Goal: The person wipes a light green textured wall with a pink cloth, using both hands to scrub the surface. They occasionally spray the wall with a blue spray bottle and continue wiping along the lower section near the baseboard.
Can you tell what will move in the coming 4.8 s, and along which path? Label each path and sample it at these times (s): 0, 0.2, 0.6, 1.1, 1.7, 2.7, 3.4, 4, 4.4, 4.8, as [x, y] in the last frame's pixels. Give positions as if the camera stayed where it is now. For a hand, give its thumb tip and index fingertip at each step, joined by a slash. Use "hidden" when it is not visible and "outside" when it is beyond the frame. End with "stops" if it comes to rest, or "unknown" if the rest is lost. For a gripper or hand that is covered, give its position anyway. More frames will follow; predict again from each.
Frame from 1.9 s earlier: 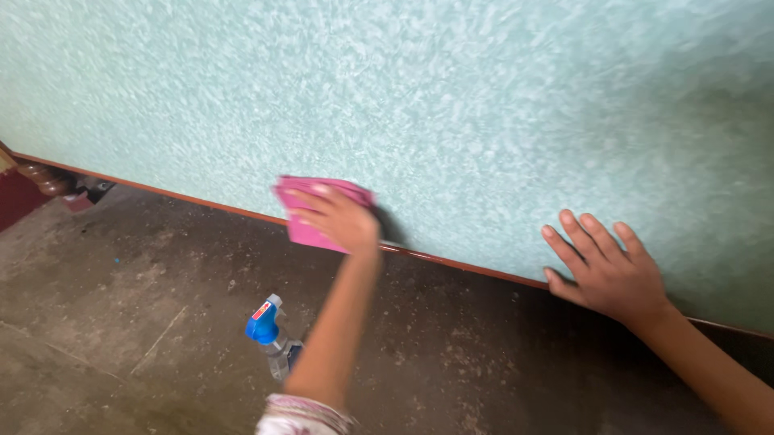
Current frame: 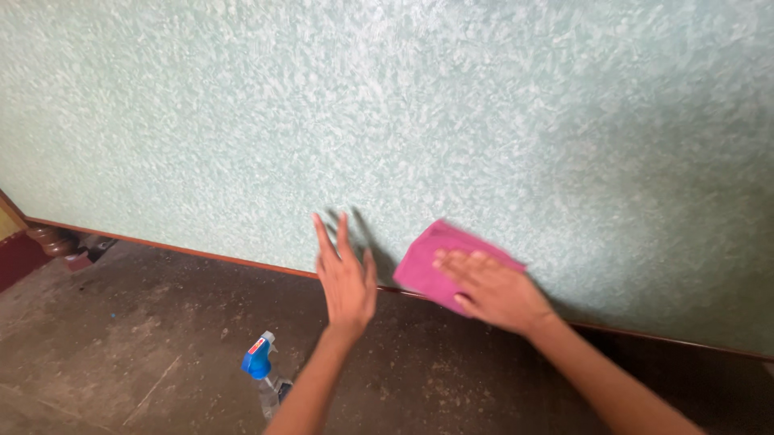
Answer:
pink cloth: [453, 266] [494, 163] [446, 244] [505, 132] [478, 235] [484, 161] [448, 210] [432, 231] [445, 232] [434, 225]
left hand: [368, 253]/[339, 216] [370, 227]/[297, 186] [370, 276]/[344, 196] [372, 279]/[342, 202] [374, 281]/[341, 201] [373, 281]/[341, 203] [371, 278]/[341, 199] [427, 265]/[409, 226] [457, 273]/[482, 238] [441, 273]/[465, 243]
right hand: [454, 294]/[436, 255] [472, 208]/[475, 151] [445, 295]/[413, 266] [475, 196]/[449, 156] [476, 265]/[437, 244] [476, 194]/[449, 163] [458, 242]/[415, 228] [435, 264]/[414, 228] [539, 233]/[538, 189] [549, 237]/[545, 196]

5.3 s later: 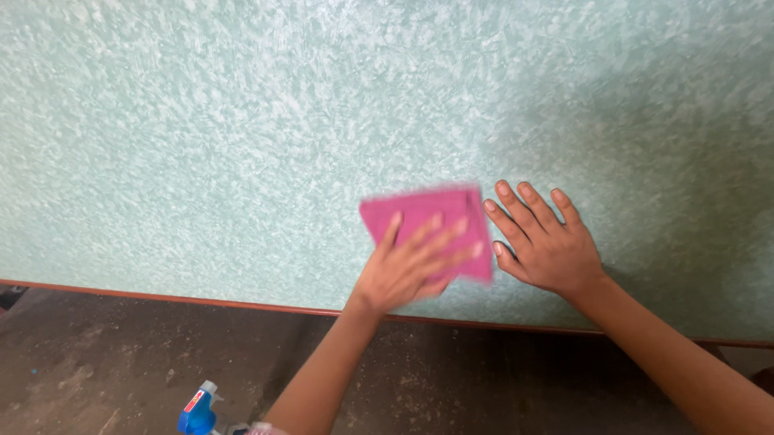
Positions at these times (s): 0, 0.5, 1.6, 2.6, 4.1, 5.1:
pink cloth: [428, 233] [370, 275] [391, 190] [335, 259] [276, 223] [168, 242]
left hand: [456, 281]/[477, 249] [404, 311]/[411, 278] [427, 239]/[435, 194] [372, 286]/[370, 248] [317, 222]/[266, 192] [165, 231]/[131, 248]
right hand: [499, 240]/[492, 200] [504, 238]/[495, 197] [513, 231]/[495, 197] [511, 231]/[494, 196] [420, 272]/[398, 240] [370, 247]/[339, 214]

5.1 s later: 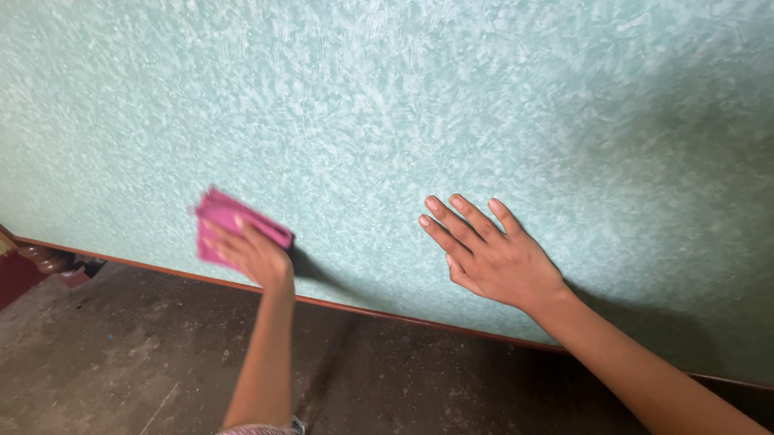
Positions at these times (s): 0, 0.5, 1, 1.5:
pink cloth: [239, 230] [274, 211] [350, 288] [227, 208]
left hand: [239, 218]/[204, 232] [296, 200]/[244, 182] [380, 283]/[334, 270] [240, 198]/[201, 177]

